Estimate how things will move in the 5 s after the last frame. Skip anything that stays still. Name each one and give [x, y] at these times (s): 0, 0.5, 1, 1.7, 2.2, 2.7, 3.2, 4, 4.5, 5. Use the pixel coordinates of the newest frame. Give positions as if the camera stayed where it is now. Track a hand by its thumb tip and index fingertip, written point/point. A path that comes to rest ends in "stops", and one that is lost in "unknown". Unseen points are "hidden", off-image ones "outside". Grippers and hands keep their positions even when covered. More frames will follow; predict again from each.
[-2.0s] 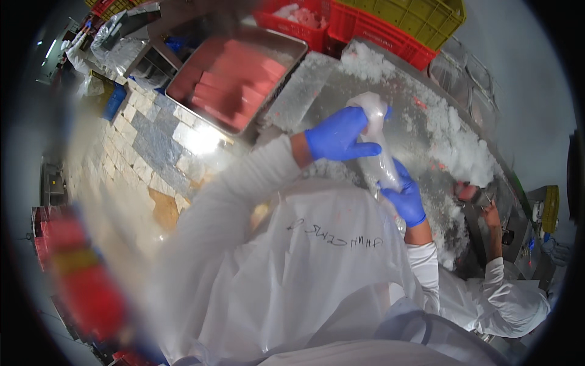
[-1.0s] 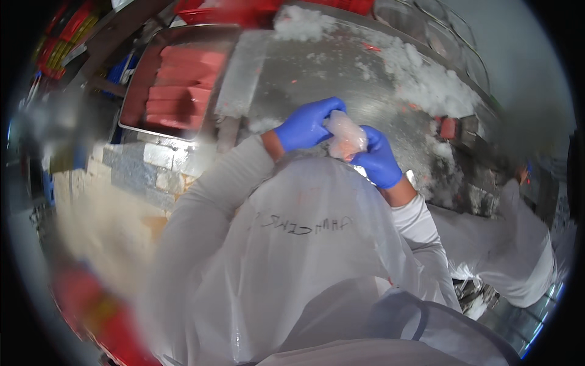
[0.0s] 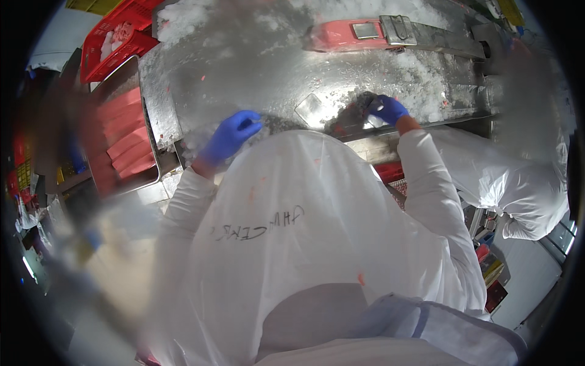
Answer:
pink meat log: [344, 36] [326, 39] [307, 53] [265, 56] [265, 56] [265, 56] [258, 63] [260, 86] [260, 84] [253, 88]
clear plastic casing: [344, 36] [326, 39] [307, 53] [265, 56] [265, 56] [265, 56] [258, 64] [266, 86] stops
flat metal scraper: [314, 110] [314, 110] [314, 110] [319, 105] [324, 101] [363, 39] [339, 35] [380, 98] [362, 53] [367, 84]
left hand: [260, 126]/[260, 119] [327, 64]/[321, 43] [308, 58]/[310, 35] [297, 108]/[314, 95] [317, 98]/[316, 92] unknown
right hand: [369, 113]/[375, 103] [391, 55]/[384, 50] [377, 90]/[378, 81] [357, 118]/[360, 114] [336, 100]/[329, 100] [362, 53]/[358, 57] [341, 41]/[344, 38] [387, 86]/[384, 83] [358, 57]/[351, 60] [382, 83]/[382, 83]

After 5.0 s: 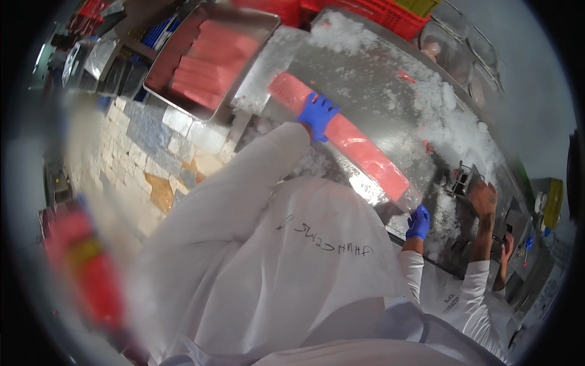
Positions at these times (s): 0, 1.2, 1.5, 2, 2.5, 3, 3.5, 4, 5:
pink meat log: [344, 135] [207, 74] hidden hidden hidden hidden hidden hidden hidden
clear plastic casing: [347, 138] [327, 118] [388, 134] [349, 99] [425, 134] [367, 164] [303, 105] [313, 117] [337, 153]
left hand: [325, 139]/[337, 108] [295, 102]/[300, 94] [360, 145]/[368, 130] [371, 137]/[390, 132] [282, 134]/[289, 123] [308, 165]/[310, 159] [240, 84]/[253, 65] [267, 135]/[291, 138] [328, 153]/[335, 132]
right hand: [420, 206]/[420, 205] [396, 158]/[397, 133] [415, 151]/[419, 130] [385, 155]/[384, 141] [428, 186]/[434, 172] [402, 172]/[400, 165] [361, 159]/[365, 148] [348, 164]/[354, 154] [332, 181]/[336, 163]

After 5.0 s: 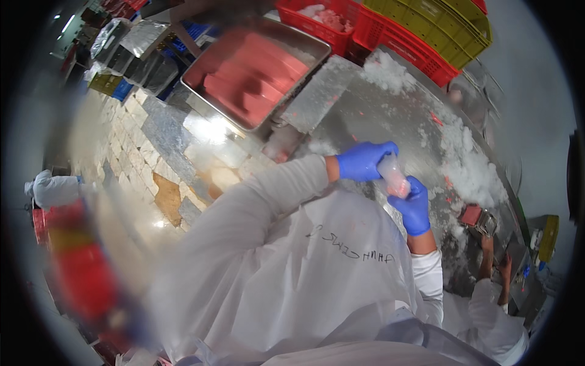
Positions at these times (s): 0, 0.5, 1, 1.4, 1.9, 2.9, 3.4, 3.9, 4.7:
clear plastic casing: [393, 176] [447, 185] hidden hidden hidden hidden hidden hidden hidden
pink meat log: [471, 215] [471, 215] [471, 215] [471, 215] [471, 215] [438, 201] [324, 144] [243, 82] [243, 82]
clear plastic casing: hidden hidden [464, 199] [464, 199] [464, 199] [451, 196] [398, 171] [377, 139] [475, 216]
left hand: [386, 175]/[393, 157] [374, 178]/[383, 165] [367, 176]/[373, 173] [383, 186]/[382, 186] [457, 174]/[452, 173] [411, 188]/[410, 190] [319, 117]/[337, 97] [395, 168]/[403, 156] [422, 165]/[417, 176]
right hand: [386, 199]/[391, 185] [448, 200]/[465, 185] [482, 224]/[482, 221] [406, 244]/[405, 239] [448, 226]/[443, 219] [418, 200]/[409, 196] [435, 216]/[426, 215] [400, 216]/[398, 207] [504, 242]/[503, 234]

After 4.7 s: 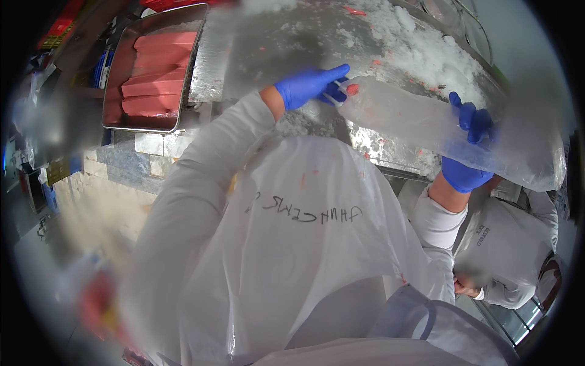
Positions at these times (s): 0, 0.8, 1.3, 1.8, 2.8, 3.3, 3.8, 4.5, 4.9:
clear plastic casing: [434, 124] [426, 138] [474, 174] [409, 137] [312, 100] [342, 110] [328, 107] [358, 114] [378, 114]
left hand: [346, 73]/[349, 87] [349, 114]/[346, 106] [298, 126]/[296, 125] [257, 132]/[257, 130] [256, 84]/[258, 82] [303, 125]/[300, 124] [261, 84]/[254, 85] [345, 107]/[342, 114] [354, 111]/[360, 97]
right hand: [495, 150]/[490, 139] [465, 148]/[444, 139] [544, 232]/[565, 187] unknown

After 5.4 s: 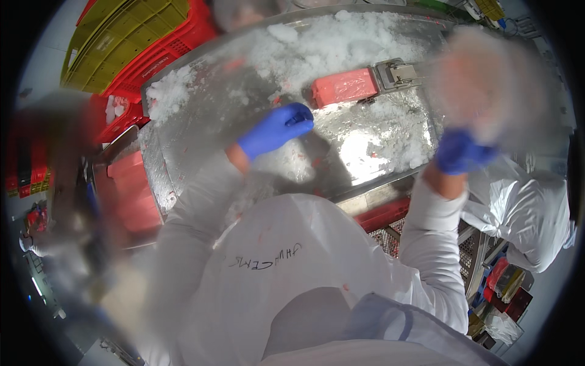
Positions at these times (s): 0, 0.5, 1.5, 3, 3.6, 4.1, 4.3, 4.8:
pink meat log: [345, 88] [345, 88] [334, 95] [166, 191] [127, 211] hidden hidden hidden
clear plastic casing: [345, 88] [345, 88] [337, 99] [182, 184] [188, 187] [187, 102] [162, 88] [218, 188]
left hand: [309, 125]/[310, 119] [319, 90]/[308, 84] [320, 114]/[321, 118] [240, 185]/[224, 155] [159, 191]/[157, 183] [194, 147]/[197, 135] [204, 138]/[211, 132] [214, 182]/[214, 177]
right hand: [448, 96]/[461, 68] [330, 112]/[323, 117] [320, 122]/[309, 121] [275, 169]/[266, 165] [263, 187]/[248, 162] outside [160, 69]/[180, 54] [256, 188]/[247, 174]

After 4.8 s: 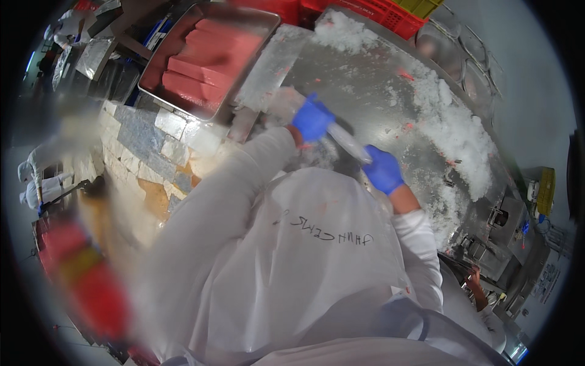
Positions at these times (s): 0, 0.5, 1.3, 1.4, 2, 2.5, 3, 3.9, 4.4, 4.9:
clear plastic casing: [340, 136] [363, 145] [355, 138] [358, 157] [373, 132] [370, 143] [372, 166] hidden hidden hidden
pink meat log: hidden hidden [456, 168] [456, 168] [456, 168] [456, 168] [456, 168] [456, 168] [445, 159] [442, 169]
left hand: [324, 126]/[325, 124] [348, 129]/[352, 126] [315, 103]/[313, 98] [323, 137]/[321, 139] [373, 123]/[362, 144] [360, 148]/[365, 129] [360, 174]/[372, 163] [406, 155]/[406, 153] [443, 149]/[439, 141] [432, 171]/[424, 167]
right hand: [365, 165]/[365, 150] [369, 164]/[372, 150] [401, 171]/[403, 160] [413, 161]/[416, 149] [381, 157]/[383, 123] [368, 159]/[374, 143] [382, 184]/[379, 155] [435, 185]/[427, 182] [435, 175]/[429, 169] [428, 173]/[421, 164]

